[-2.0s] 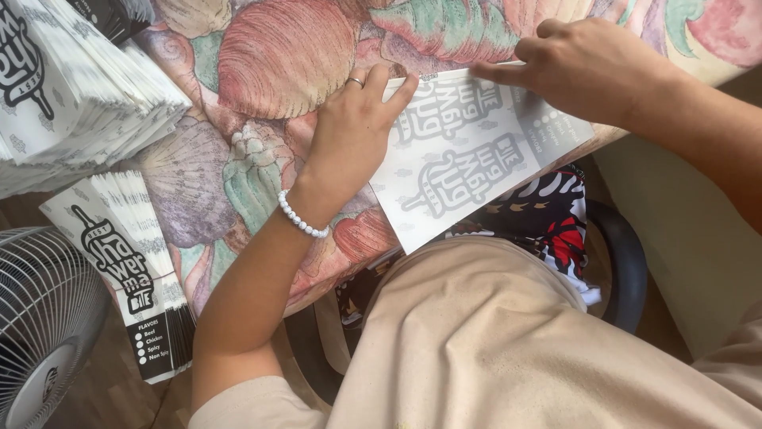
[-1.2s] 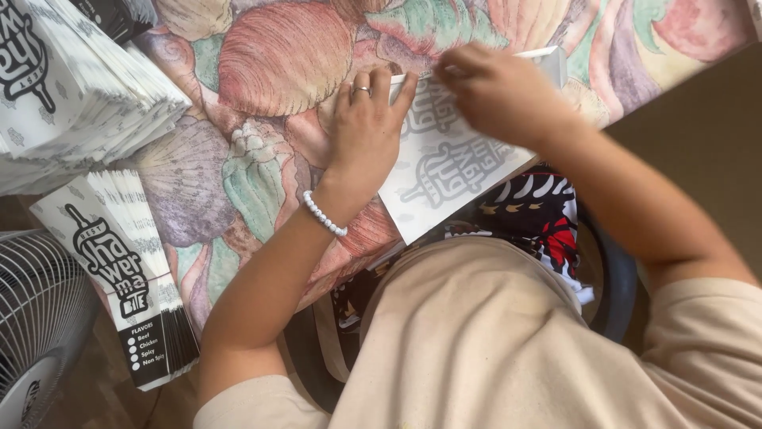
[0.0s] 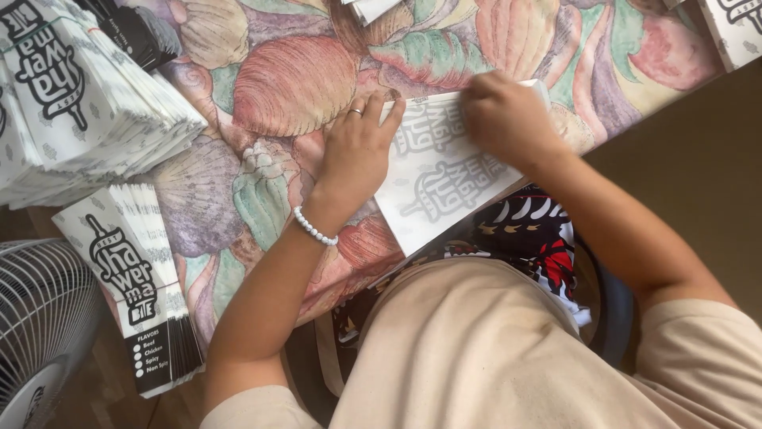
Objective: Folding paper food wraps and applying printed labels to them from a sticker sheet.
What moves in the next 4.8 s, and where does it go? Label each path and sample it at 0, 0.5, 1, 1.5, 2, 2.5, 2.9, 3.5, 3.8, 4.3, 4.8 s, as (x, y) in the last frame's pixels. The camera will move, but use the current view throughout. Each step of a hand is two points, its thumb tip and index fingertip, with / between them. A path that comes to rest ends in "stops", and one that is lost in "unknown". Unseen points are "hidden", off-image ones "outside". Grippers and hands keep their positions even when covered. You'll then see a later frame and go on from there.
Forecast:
printed shawarma paper wrap: (452, 161) (452, 162) (450, 161) (454, 157) (449, 159) (460, 37) (439, 59) (464, 122) (457, 110) (481, 128) (471, 126)
left hand: (371, 131)/(400, 100) (366, 131)/(389, 103) (365, 133)/(390, 102) (368, 130)/(396, 100) (445, 132)/(441, 106) (418, 87)/(410, 96) (411, 146)/(411, 109) (369, 119)/(371, 102) (365, 121)/(367, 108) (390, 179)/(396, 175) (390, 180)/(394, 177)
right hand: (469, 96)/(463, 107) (522, 93)/(515, 102) (503, 97)/(489, 99) (454, 104)/(451, 109) (515, 86)/(505, 84) (538, 79)/outside (524, 57)/(539, 64) (446, 75)/(463, 67) (428, 152)/(434, 150) (428, 197)/(422, 185) (429, 170)/(428, 168)

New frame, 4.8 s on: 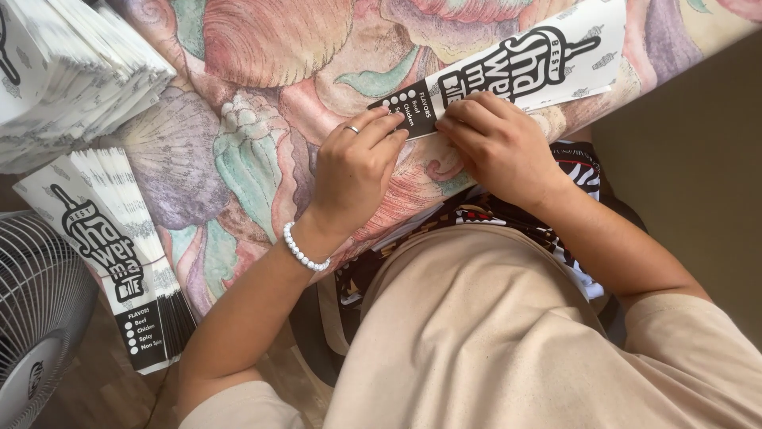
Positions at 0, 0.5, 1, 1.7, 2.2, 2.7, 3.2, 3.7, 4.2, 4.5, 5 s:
printed shawarma paper wrap: (500, 72) (502, 72) (503, 74) (500, 78) (509, 69) (498, 78) (505, 72) (513, 64) (511, 73) (542, 63) outside
left hand: (400, 139)/(404, 135) (393, 136)/(400, 134) (394, 136)/(400, 132) (385, 136)/(399, 137) (383, 140)/(400, 132) (381, 139)/(413, 129) (385, 145)/(432, 120) (397, 143)/(427, 120) (422, 100)/(419, 70) (458, 67)/(451, 64) outside
right hand: (446, 128)/(444, 125) (464, 129)/(460, 129) (479, 130)/(473, 120) (515, 116)/(504, 110) (413, 100)/(412, 88) unknown

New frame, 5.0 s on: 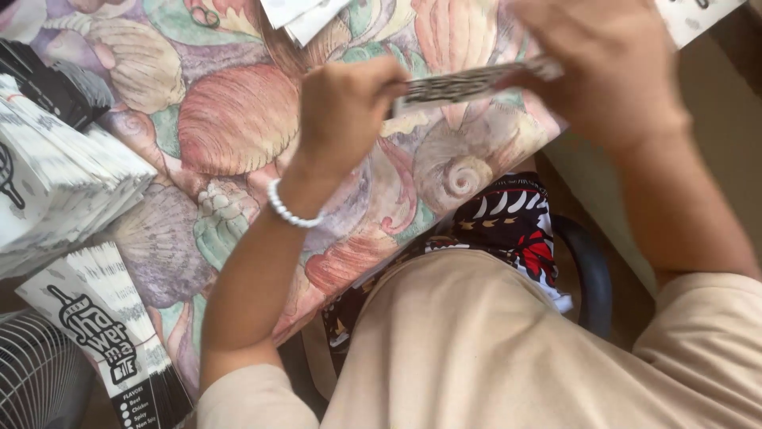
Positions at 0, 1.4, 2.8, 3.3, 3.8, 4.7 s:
printed shawarma paper wrap: hidden outside outside outside (360, 6) (381, 21)
left hand: (402, 78)/(400, 92) (289, 17)/(273, 2) outside outside (305, 69)/(294, 66) (329, 83)/(321, 60)
right hand: (501, 71)/(516, 29) outside unknown

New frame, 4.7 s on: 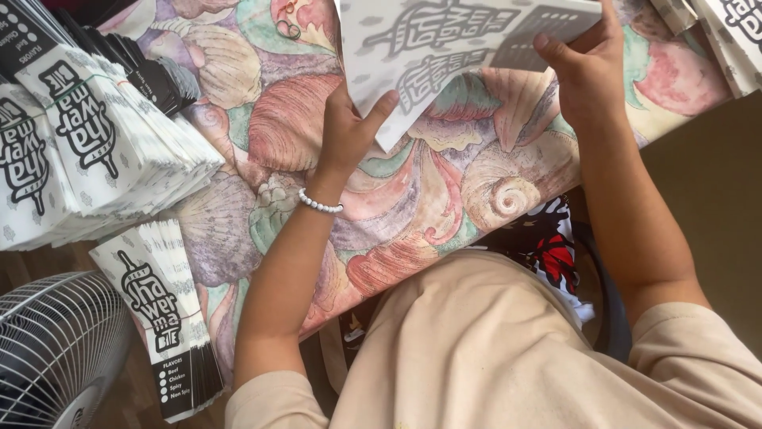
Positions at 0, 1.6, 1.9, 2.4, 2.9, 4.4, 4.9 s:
printed shawarma paper wrap: (450, 45) (480, 151) (464, 161) (462, 165) (461, 163) (473, 167) (471, 170)
left hand: (396, 96)/(390, 75) (398, 150)/(341, 87) (392, 109)/(402, 96) (389, 103)/(391, 103) (391, 110)/(392, 109) (384, 134)/(412, 104) (394, 133)/(430, 106)
right hand: (534, 40)/(562, 4) (493, 47)/(480, 65) (435, 86)/(434, 99) (442, 102)/(434, 102) (446, 118)/(416, 108) (540, 96)/(501, 93) (530, 103)/(475, 101)

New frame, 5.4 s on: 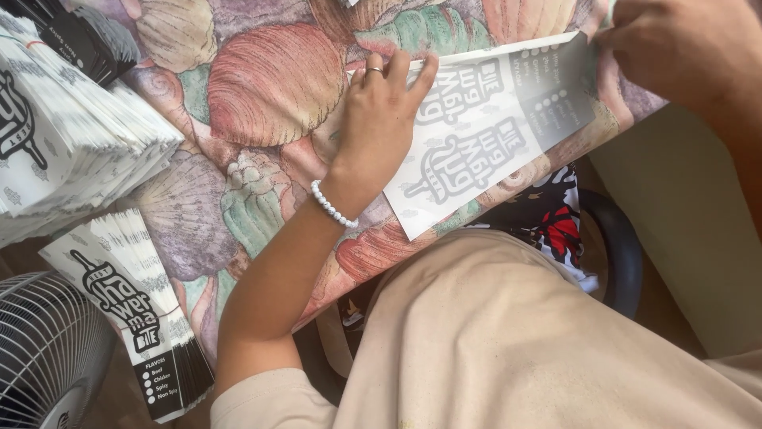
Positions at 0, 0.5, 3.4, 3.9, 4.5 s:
printed shawarma paper wrap: (482, 129) (471, 128) (469, 71) (512, 62) (501, 70)
left hand: (390, 103)/(429, 56) (394, 95)/(426, 49) (376, 68)/(379, 61) (412, 138)/(416, 133) (401, 142)/(412, 131)
right hand: (645, 36)/(628, 55) (514, 58)/(506, 61) unknown

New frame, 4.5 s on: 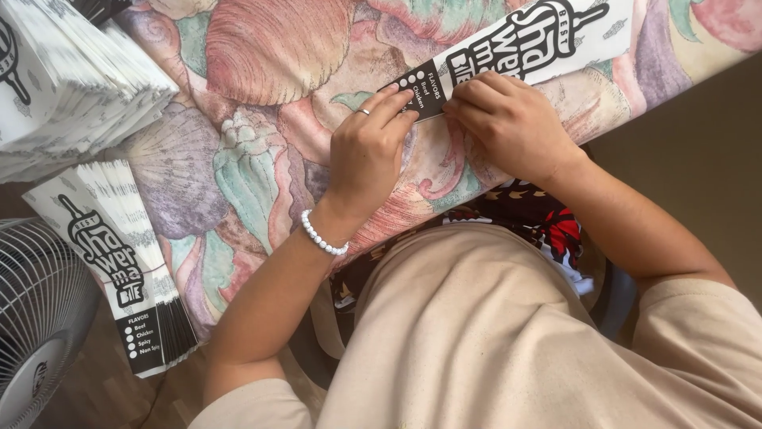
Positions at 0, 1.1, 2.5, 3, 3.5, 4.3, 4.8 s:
left hand: (403, 119)/(415, 107) (390, 120)/(409, 112) (387, 124)/(411, 113) (393, 125)/(417, 105) (407, 125)/(438, 105) (389, 120)/(437, 105) (405, 120)/(434, 98)
right hand: (451, 112)/(449, 105) (492, 102)/(474, 96) (556, 80)/(540, 73) (426, 71)/(452, 74) outside/(597, 8) (565, 71)/(548, 70) (449, 58)/(429, 56)

